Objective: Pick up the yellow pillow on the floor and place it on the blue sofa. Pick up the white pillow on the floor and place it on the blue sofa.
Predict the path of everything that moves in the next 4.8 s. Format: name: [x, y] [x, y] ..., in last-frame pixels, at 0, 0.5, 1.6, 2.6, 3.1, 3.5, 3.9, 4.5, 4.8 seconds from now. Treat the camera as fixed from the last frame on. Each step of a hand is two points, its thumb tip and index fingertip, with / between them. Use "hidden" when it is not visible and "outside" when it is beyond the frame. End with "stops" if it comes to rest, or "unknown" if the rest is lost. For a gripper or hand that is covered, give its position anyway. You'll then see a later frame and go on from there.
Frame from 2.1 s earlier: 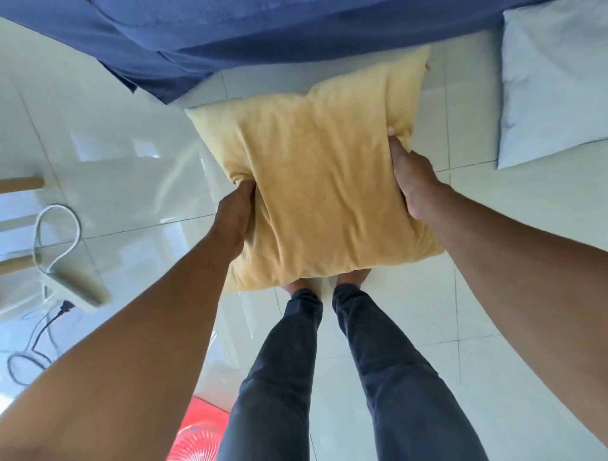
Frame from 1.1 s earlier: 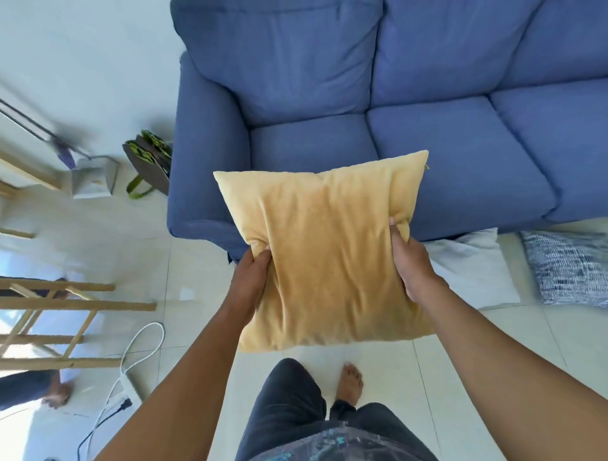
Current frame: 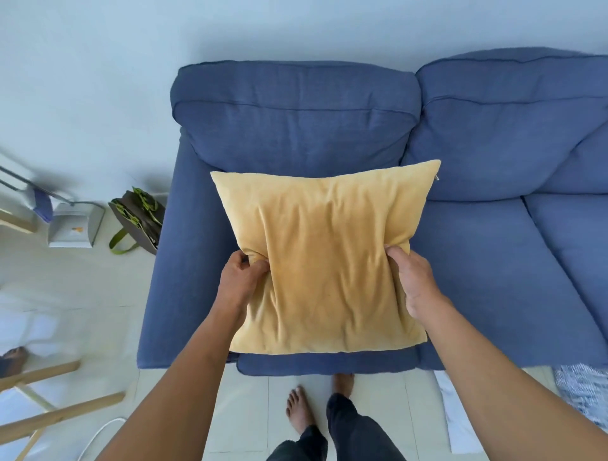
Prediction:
yellow pillow: [328, 263] [320, 214] [317, 208] [291, 196] stops
left hand: [271, 261]/[263, 252] [280, 206]/[271, 192] [252, 147]/[245, 151] [448, 241]/[447, 209] outside outside outside [558, 404]/[564, 391] [509, 381]/[508, 366]
right hand: [382, 241]/[376, 245] [364, 200]/[363, 193] [381, 137]/[384, 142] [490, 258]/[524, 252] outside outside outside [574, 439]/[592, 454] [527, 421]/[538, 437]

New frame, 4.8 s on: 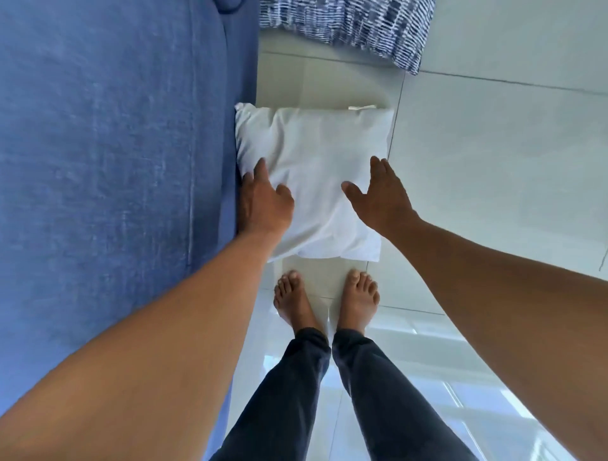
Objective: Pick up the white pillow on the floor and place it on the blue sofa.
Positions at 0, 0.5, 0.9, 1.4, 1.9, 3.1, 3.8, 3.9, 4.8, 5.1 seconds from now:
white pillow: [316, 181] [320, 179] [369, 184] [482, 179] hidden outside outside outside outside outside
left hand: [277, 184]/[257, 163] [281, 169]/[274, 178] [301, 168]/[304, 180] unknown
right hand: [346, 181]/[378, 160] [356, 162]/[374, 174] [438, 124]/[434, 145] unknown

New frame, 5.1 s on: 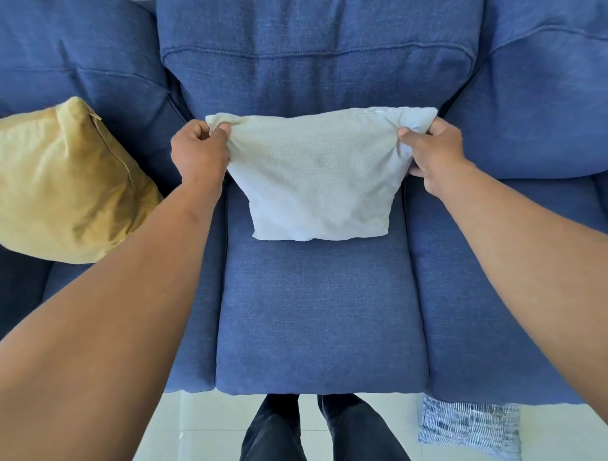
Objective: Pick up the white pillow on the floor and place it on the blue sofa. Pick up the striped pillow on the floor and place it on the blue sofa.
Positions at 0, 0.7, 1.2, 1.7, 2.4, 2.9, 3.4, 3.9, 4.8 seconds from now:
white pillow: [320, 176] [301, 173] stops
black and white striped pillow: [470, 428] [470, 428] [470, 428] [470, 428] [470, 428] [470, 428] [482, 409] outside outside
left hand: [220, 124]/[215, 137] [259, 205]/[261, 208] [438, 320]/[424, 274] outside outside [514, 412]/[510, 396] [503, 387]/[486, 379] outside outside
right hand: [402, 127]/[405, 120] [405, 180]/[415, 178] [507, 338]/[536, 320] outside outside [510, 448]/[517, 458] [516, 444]/[502, 445] outside outside

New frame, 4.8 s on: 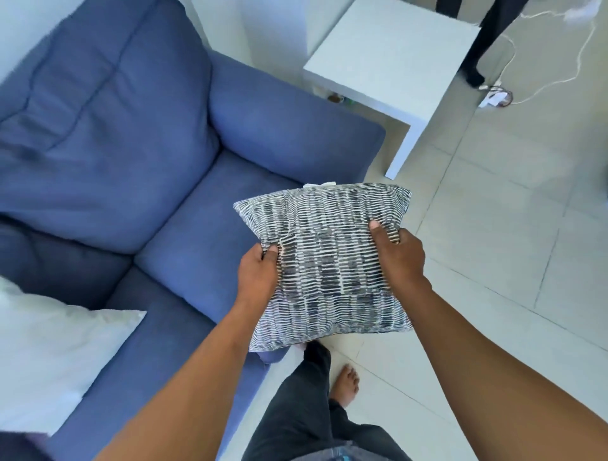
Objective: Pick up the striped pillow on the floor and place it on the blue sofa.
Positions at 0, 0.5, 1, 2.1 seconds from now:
black and white striped pillow: [328, 266] [245, 222] [187, 189] [157, 173]
left hand: [271, 246]/[280, 252] [177, 227]/[187, 242] [138, 210]/[142, 214] [75, 188]/[80, 186]
right hand: [377, 219]/[378, 233] [260, 164]/[263, 172] [197, 143]/[196, 141] [156, 101]/[160, 103]

